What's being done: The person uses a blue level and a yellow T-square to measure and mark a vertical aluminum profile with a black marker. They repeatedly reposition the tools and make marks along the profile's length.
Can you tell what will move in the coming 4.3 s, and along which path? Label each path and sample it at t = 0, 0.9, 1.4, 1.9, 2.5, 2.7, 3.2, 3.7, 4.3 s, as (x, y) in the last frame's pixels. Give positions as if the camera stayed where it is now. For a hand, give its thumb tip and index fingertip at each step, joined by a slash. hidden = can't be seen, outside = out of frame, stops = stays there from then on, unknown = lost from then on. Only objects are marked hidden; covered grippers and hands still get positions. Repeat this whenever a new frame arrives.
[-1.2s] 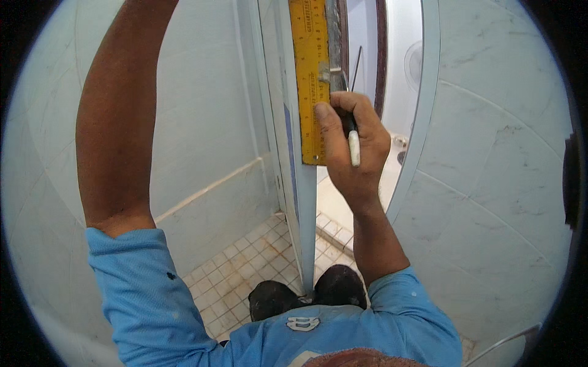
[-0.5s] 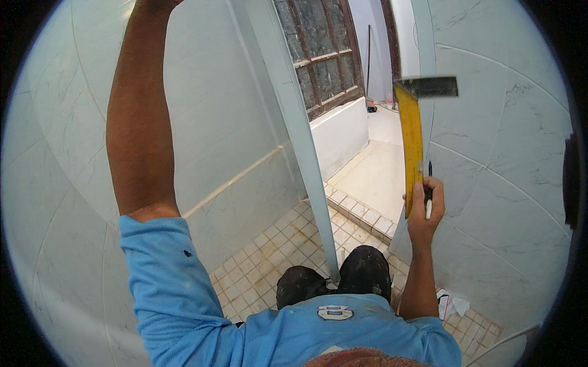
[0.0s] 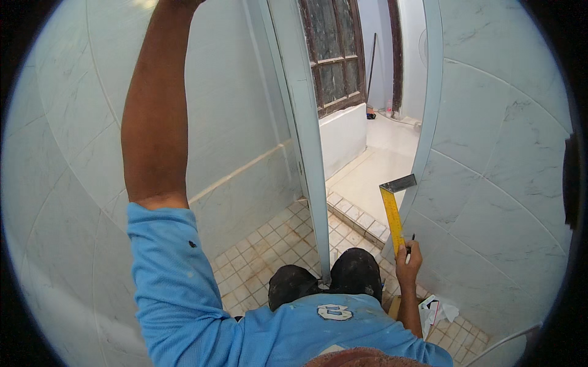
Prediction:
yellow try square with dark metal stock: (393, 216) (276, 24) (232, 50) (252, 65) (252, 65) (252, 66) (252, 67) (252, 68) (255, 62)
black marker with white cap: (411, 248) (335, 145) (313, 161) (322, 155) (324, 151) (325, 150) (324, 150) (347, 140) outside
left hand: outside (306, 79)/(288, 76) (232, 54)/(234, 57) (246, 69)/(261, 63) stops
right hand: (405, 245)/(404, 247) (308, 149)/(313, 137) (291, 156)/(296, 131) (308, 120)/(316, 117) (306, 117)/(312, 115) (306, 117)/(313, 115) (305, 117)/(313, 115) (322, 107)/(330, 103) outside

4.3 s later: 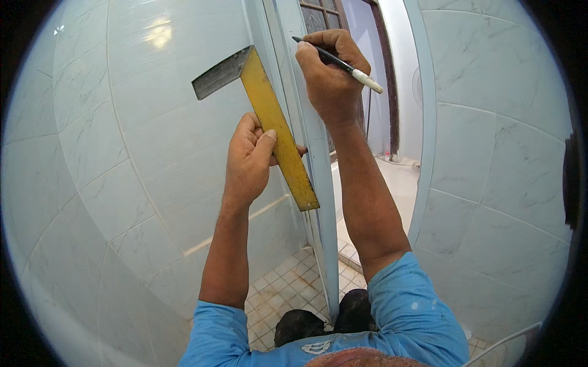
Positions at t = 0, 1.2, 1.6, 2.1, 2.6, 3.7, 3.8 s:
yellow try square with dark metal stock: (273, 119) (274, 119) (272, 117) (276, 93) (278, 96) (272, 88) (272, 88)
black marker with white cap: (339, 62) (336, 61) (352, 72) (362, 185) (328, 197) stops
left hand: (268, 128)/(278, 119) (270, 129)/(279, 119) (269, 125)/(276, 117) (263, 66)/(260, 63) (266, 70)/(258, 64) (264, 81)/(262, 82) (264, 81)/(262, 82)
right hand: (305, 44)/(309, 42) (303, 45)/(307, 46) (320, 50)/(323, 50) (341, 156)/(343, 152) (302, 177)/(315, 168) stops

